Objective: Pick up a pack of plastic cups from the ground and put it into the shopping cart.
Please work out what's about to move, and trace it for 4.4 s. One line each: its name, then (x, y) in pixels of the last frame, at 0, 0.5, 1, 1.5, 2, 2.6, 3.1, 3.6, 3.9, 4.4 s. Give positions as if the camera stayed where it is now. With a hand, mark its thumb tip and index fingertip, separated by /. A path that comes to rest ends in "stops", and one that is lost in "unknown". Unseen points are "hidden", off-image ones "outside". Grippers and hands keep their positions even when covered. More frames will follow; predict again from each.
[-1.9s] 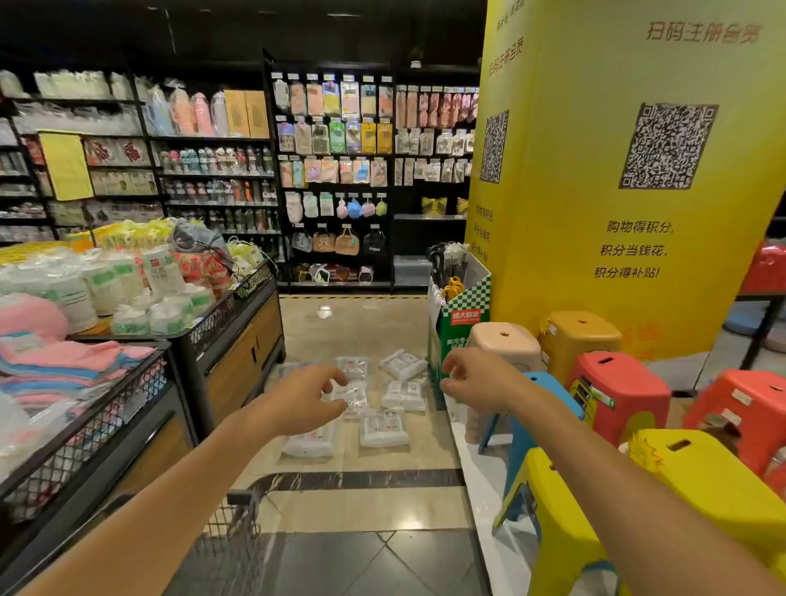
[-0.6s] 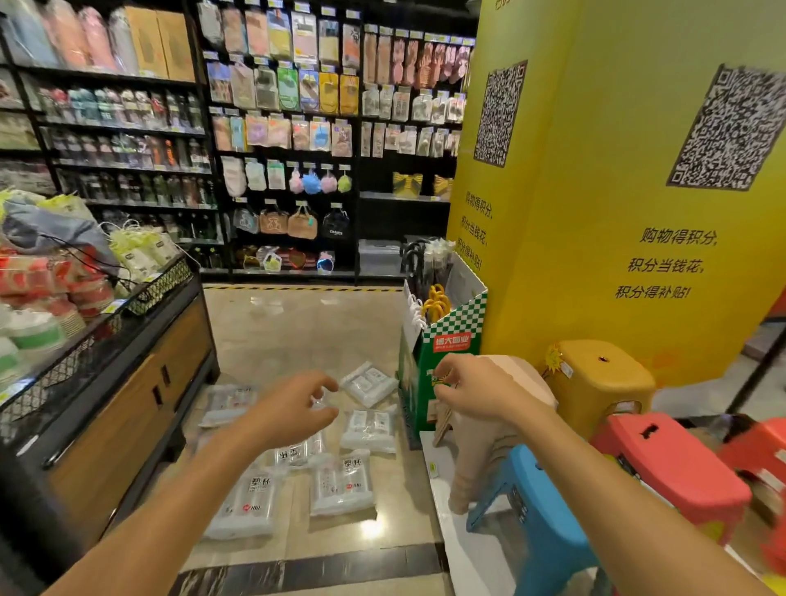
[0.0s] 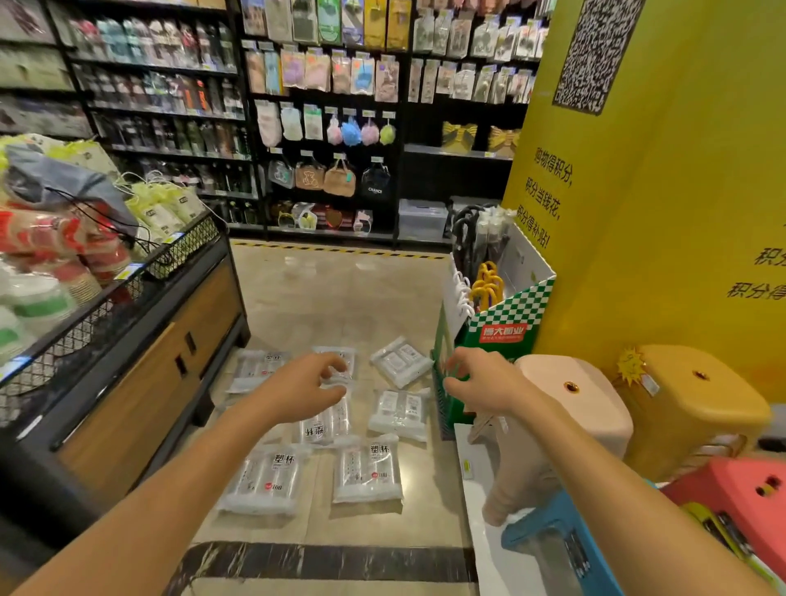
pack of clear plastic cups: (367, 471) (367, 471) (367, 471) (367, 471) (363, 444) (304, 232) (191, 199) outside outside hidden
left hand: (346, 388)/(347, 369) (351, 329)/(348, 319) (348, 348)/(345, 340) (346, 454)/(341, 440) (346, 442)/(340, 427) (275, 229)/(264, 211) (172, 188)/(131, 173) outside outside unknown
right hand: (444, 381)/(443, 366) (417, 327)/(417, 320) (397, 359)/(399, 354) (385, 457)/(389, 445) (382, 439)/(385, 424) (332, 220)/(332, 205) (221, 176)/(204, 160) (25, 241)/outside outside unknown

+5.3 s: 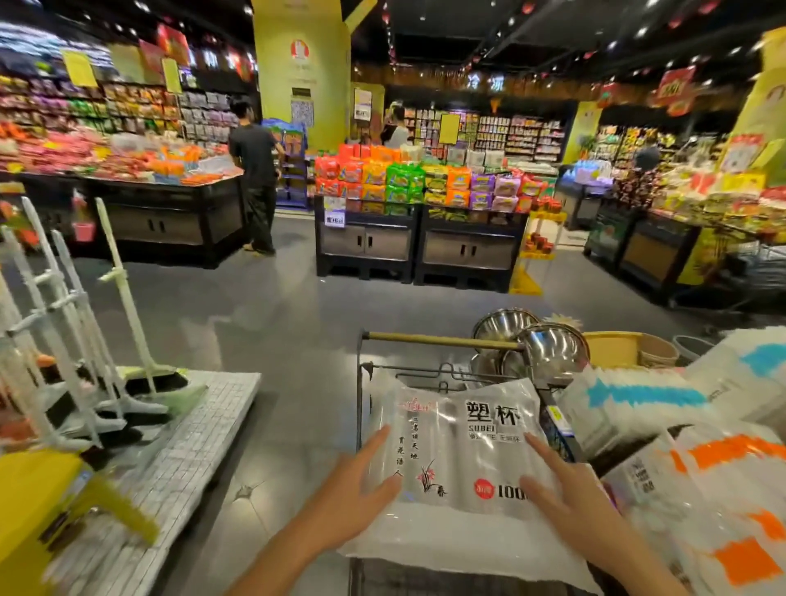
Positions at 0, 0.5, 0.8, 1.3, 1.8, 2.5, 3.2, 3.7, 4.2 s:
pack of clear plastic cups: (459, 473) (453, 525) (438, 560) (436, 580) stops
left hand: (401, 477)/(390, 422) (419, 519)/(408, 480) (411, 556)/(405, 514) (410, 564)/(402, 528) (410, 476)/(406, 465) outside unknown
right hand: (521, 475)/(523, 428) (494, 527)/(495, 484) (475, 554)/(473, 519) (470, 574)/(471, 538) (450, 468)/(445, 457) (7, 526)/(19, 490) unknown

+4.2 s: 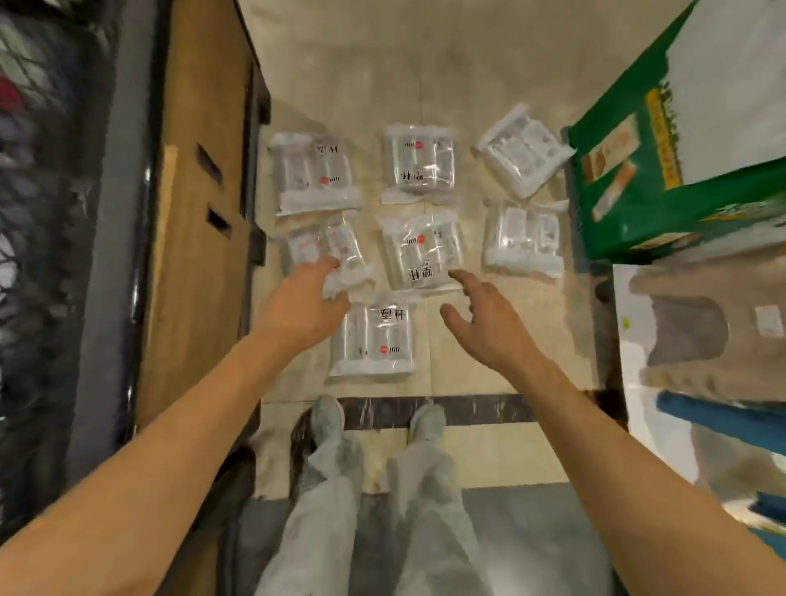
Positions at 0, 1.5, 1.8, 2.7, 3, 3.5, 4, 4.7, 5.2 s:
pack of clear plastic cups: (373, 335) (635, 37) hidden hidden hidden hidden hidden outside outside
left hand: (348, 291)/(341, 256) (566, 27)/outside unknown
right hand: (446, 307)/(454, 271) (690, 87)/(724, 14) unknown

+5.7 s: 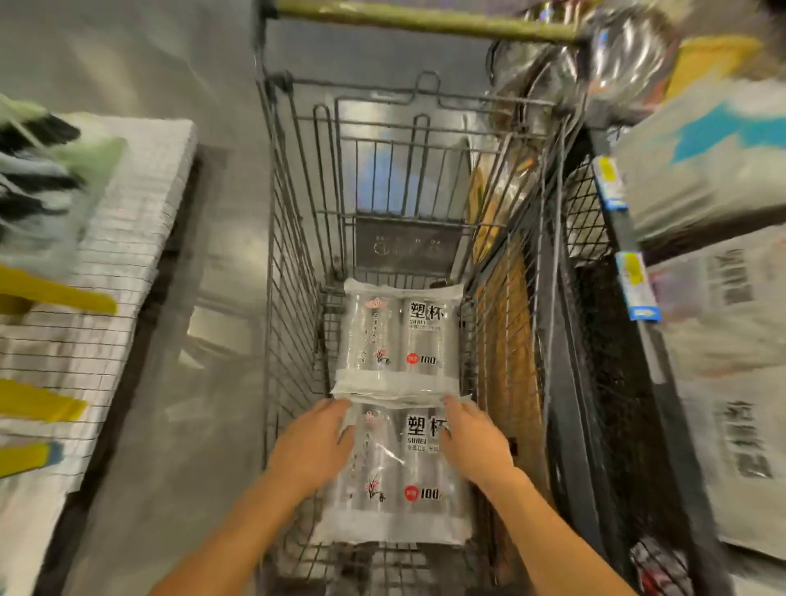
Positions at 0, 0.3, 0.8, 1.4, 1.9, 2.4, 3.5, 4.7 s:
left hand: (352, 425)/(352, 402) (247, 309)/(252, 268) unknown
right hand: (441, 426)/(445, 396) (420, 319)/(428, 284) unknown

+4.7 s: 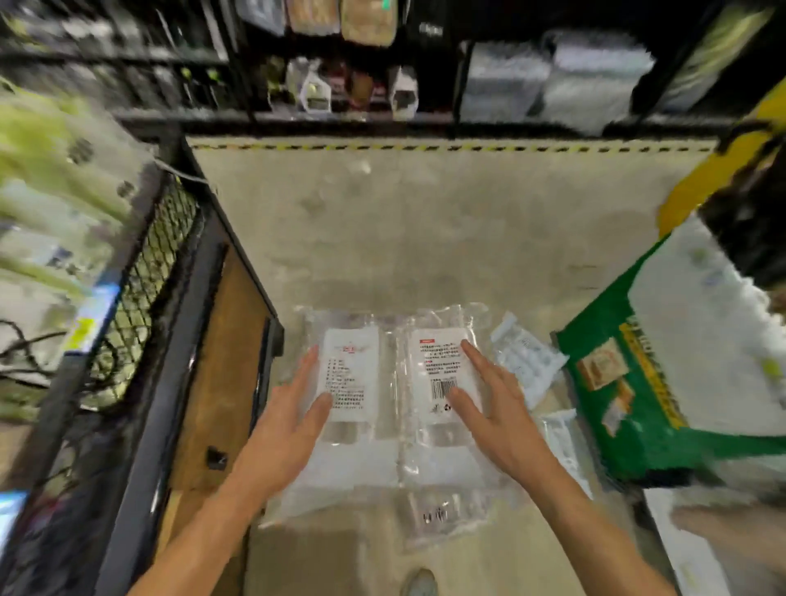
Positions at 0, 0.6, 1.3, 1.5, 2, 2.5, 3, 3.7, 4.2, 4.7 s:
pack of clear plastic cups: (393, 406) outside hidden hidden hidden hidden hidden hidden hidden hidden
left hand: (335, 390)/(322, 340) outside unknown

